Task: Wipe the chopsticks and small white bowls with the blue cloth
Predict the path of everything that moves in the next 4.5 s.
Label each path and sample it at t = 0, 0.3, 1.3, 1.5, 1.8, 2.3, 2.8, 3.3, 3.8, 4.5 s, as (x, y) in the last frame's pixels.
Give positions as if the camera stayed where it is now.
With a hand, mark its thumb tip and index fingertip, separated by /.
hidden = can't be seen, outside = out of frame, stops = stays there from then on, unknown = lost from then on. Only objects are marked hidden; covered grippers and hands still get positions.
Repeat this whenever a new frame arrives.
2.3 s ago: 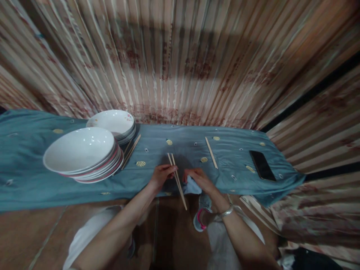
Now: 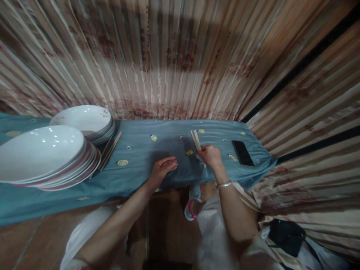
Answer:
blue cloth: (202, 161) (205, 157) (190, 158) (177, 165) (171, 167) (169, 169) (169, 168) (164, 158) (168, 159) (160, 152)
pair of wooden chopsticks: (111, 151) (111, 151) (111, 151) (111, 151) (111, 151) (110, 149) (126, 153) (141, 155) (157, 147) (158, 142)
left hand: (177, 162)/(176, 159) (174, 165)/(173, 161) (157, 163)/(157, 159) (140, 161)/(141, 152) (131, 160)/(125, 150) (127, 160)/(126, 150) (125, 161)/(129, 152) (144, 162)/(143, 159) (159, 160)/(159, 162) (158, 155)/(159, 159)
right hand: (199, 151)/(200, 153) (203, 148)/(204, 149) (190, 147)/(187, 148) (176, 154)/(172, 155) (168, 156)/(165, 158) (166, 158)/(164, 161) (167, 157)/(164, 159) (168, 157)/(165, 145) (166, 156)/(168, 157) (161, 155)/(161, 152)

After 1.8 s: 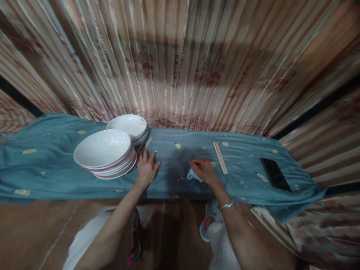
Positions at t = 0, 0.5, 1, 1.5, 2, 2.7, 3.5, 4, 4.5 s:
blue cloth: (193, 175) (192, 177) (192, 175) (188, 165) (191, 167) (186, 158) (184, 161) (192, 155) (189, 157)
pair of wooden chopsticks: (145, 148) (145, 150) (156, 155) (172, 159) (188, 153) (189, 149) (190, 151) (198, 150) (197, 149)
left hand: (158, 162)/(154, 153) (155, 162)/(154, 153) (153, 163)/(157, 155) (171, 166)/(169, 163) (185, 166)/(184, 168) (185, 161)/(184, 165) (185, 161)/(183, 167) (187, 165)/(187, 168) (188, 166)/(188, 170)
right hand: (192, 163)/(189, 165) (190, 165)/(187, 168) (191, 164)/(187, 166) (191, 164)/(189, 152) (190, 163)/(192, 165) (187, 161)/(186, 159) (184, 161)/(182, 162) (195, 154)/(194, 157) (191, 156)/(191, 159)

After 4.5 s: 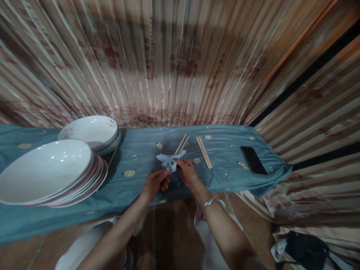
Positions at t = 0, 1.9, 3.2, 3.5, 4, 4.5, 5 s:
blue cloth: (171, 160) hidden (169, 162) (167, 163) (174, 158) (181, 153) (164, 167)
pair of wooden chopsticks: (176, 154) (181, 163) (175, 154) (174, 154) (179, 163) (176, 160) (172, 155)
left hand: (171, 171)/(171, 174) (172, 176)/(172, 180) (166, 171)/(166, 176) (165, 171)/(164, 178) (168, 176)/(167, 182) (166, 174)/(166, 180) (164, 172)/(163, 181)

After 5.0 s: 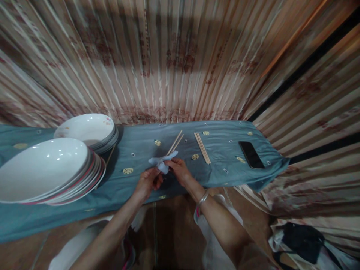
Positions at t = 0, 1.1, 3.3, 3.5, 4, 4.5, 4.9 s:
blue cloth: (162, 163) (185, 145) (179, 150) (171, 157) (166, 164) (158, 187) (158, 191)
pair of wooden chopsticks: (170, 151) (176, 158) (177, 157) (173, 154) (170, 153) (154, 174) (151, 173)
left hand: (162, 168)/(161, 177) (166, 173)/(166, 178) (168, 173)/(167, 180) (167, 171)/(166, 178) (161, 168)/(162, 176) (158, 167)/(157, 169) (155, 166)/(156, 167)
right hand: (163, 162)/(163, 163) (187, 144)/(187, 146) (181, 149)/(182, 152) (172, 156)/(172, 158) (167, 163)/(167, 164) (157, 187)/(160, 187) (157, 192)/(159, 192)

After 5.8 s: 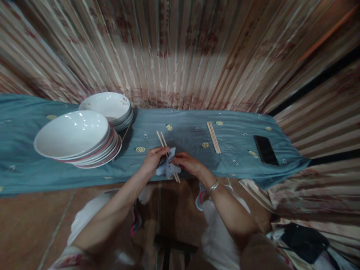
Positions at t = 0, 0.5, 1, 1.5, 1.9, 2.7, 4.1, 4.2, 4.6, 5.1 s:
blue cloth: (169, 165) (172, 178) (188, 165) (186, 174) (186, 175) (184, 165) (224, 149) (223, 148) (223, 149) (210, 152)
pair of wooden chopsticks: (168, 157) (162, 152) (160, 152) (170, 158) (171, 159) (174, 154) (218, 135) stops
left hand: (172, 149)/(171, 151) (166, 144)/(164, 147) (162, 143)/(162, 146) (174, 151)/(173, 153) (176, 154)/(175, 156) (180, 151)/(178, 153) (190, 154)/(187, 152) (189, 154)/(187, 152) (188, 154)/(186, 152) (183, 156)/(182, 153)
right hand: (169, 163)/(169, 164) (171, 176)/(172, 177) (188, 164)/(180, 157) (175, 164)/(175, 167) (175, 165)/(174, 168) (177, 161)/(178, 162) (219, 138)/(224, 137) (218, 138)/(224, 137) (217, 138)/(221, 138) (214, 137)/(216, 138)

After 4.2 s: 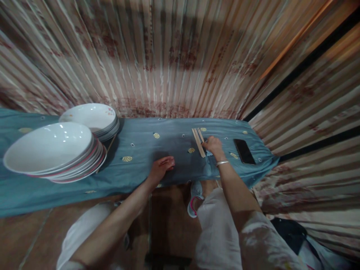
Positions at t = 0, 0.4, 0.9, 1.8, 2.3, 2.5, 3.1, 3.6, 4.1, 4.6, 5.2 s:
blue cloth: (209, 153) (209, 153) (196, 157) (168, 166) (165, 158) (167, 154) (155, 150) (159, 146) (181, 138) (161, 149) (174, 140)
single wooden chopstick: (111, 145) (111, 145) (111, 145) (114, 142) (129, 150) (135, 151) (155, 143) (162, 138) (174, 147) (165, 137) (171, 142)
left hand: (176, 160)/(174, 158) (175, 161)/(173, 159) (170, 163)/(169, 160) (132, 149)/(126, 142) (129, 160)/(130, 152) (129, 160)/(132, 156) (156, 160)/(154, 158) (161, 158)/(158, 160) (167, 162)/(168, 167) (161, 157)/(161, 161) (164, 161)/(164, 165)
right hand: (203, 144)/(208, 142) (203, 144)/(206, 144) (199, 143)/(201, 144) (162, 159)/(164, 162) (165, 152)/(163, 150) (170, 149)/(168, 146) (160, 146)/(155, 146) (159, 145)/(159, 148) (185, 135)/(183, 136) (165, 145)/(163, 150) (178, 137)/(177, 140)

